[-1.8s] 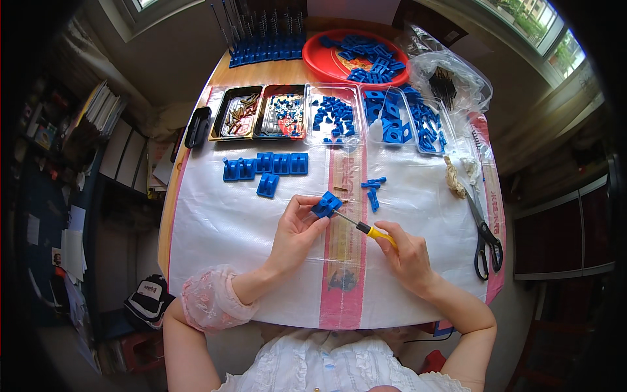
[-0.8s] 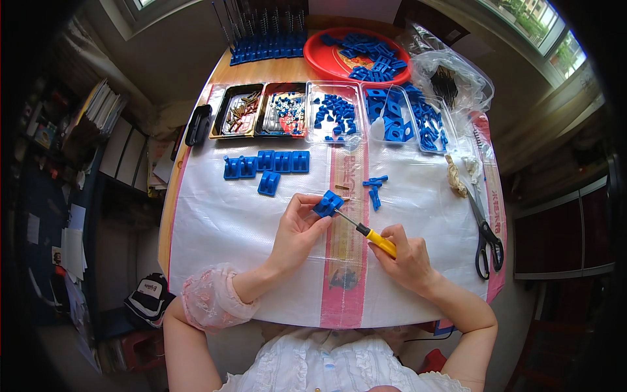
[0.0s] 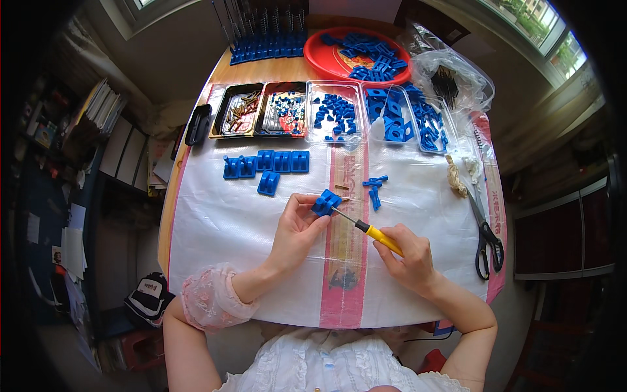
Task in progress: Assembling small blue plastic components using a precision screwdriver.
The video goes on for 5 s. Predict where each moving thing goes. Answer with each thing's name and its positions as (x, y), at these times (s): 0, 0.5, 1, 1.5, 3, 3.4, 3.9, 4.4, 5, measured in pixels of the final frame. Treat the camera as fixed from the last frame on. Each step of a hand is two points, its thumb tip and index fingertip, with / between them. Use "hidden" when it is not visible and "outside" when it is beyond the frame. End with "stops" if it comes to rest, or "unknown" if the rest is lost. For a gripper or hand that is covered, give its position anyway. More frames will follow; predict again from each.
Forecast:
yellow and black screwdriver: (367, 228) (366, 231) (367, 230) (369, 230) (376, 230) stops
blue plastic base with stem: (326, 203) (326, 204) (326, 204) (327, 204) (331, 210) (331, 210) (334, 213) stops

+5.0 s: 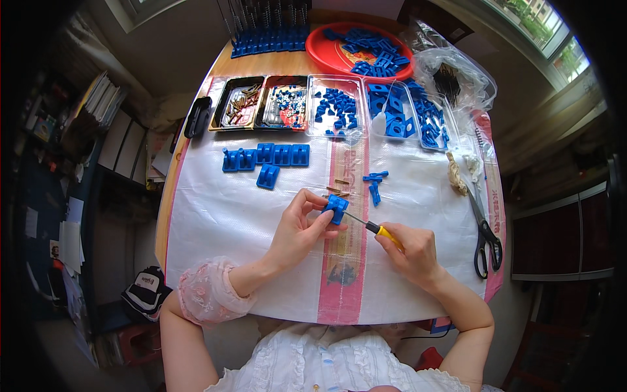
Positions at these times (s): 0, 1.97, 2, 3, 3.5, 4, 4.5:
left hand: (330, 213)/(326, 204) (331, 214)/(338, 207) (332, 214)/(338, 207) (335, 215)/(341, 206) (334, 215)/(340, 204) (333, 216)/(338, 206) (336, 220)/(342, 210)

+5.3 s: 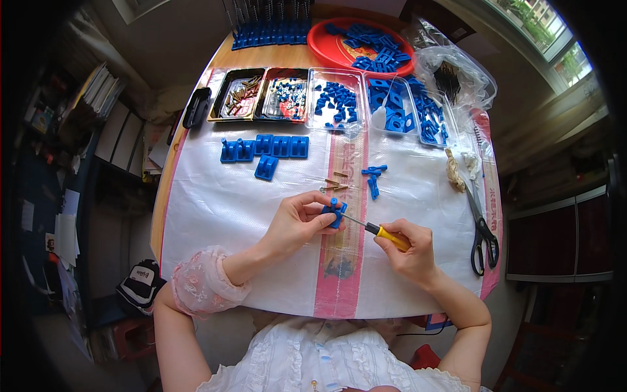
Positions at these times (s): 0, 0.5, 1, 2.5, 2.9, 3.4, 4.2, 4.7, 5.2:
yellow and black screwdriver: (378, 230) (378, 230) (377, 230) (373, 238) (385, 228) (378, 229) (397, 210) stops
blue plastic base with stem: (335, 214) (335, 213) (335, 212) (346, 244) (344, 221) (233, 180) (224, 178) stops
right hand: (378, 238)/(385, 229) (377, 237)/(383, 231) (378, 237)/(383, 232) (364, 248)/(366, 239) (374, 238)/(377, 223) (370, 239)/(373, 225) (386, 220)/(390, 210) stops

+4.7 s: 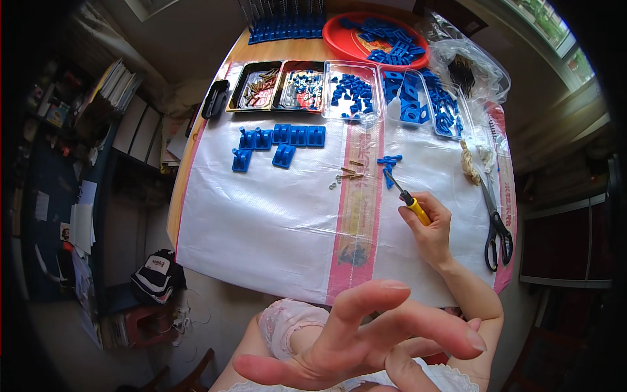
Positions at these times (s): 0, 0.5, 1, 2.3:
left hand: (225, 343)/(341, 258) (283, 257)/(446, 254) (288, 255)/(435, 258) (280, 254)/(421, 247)

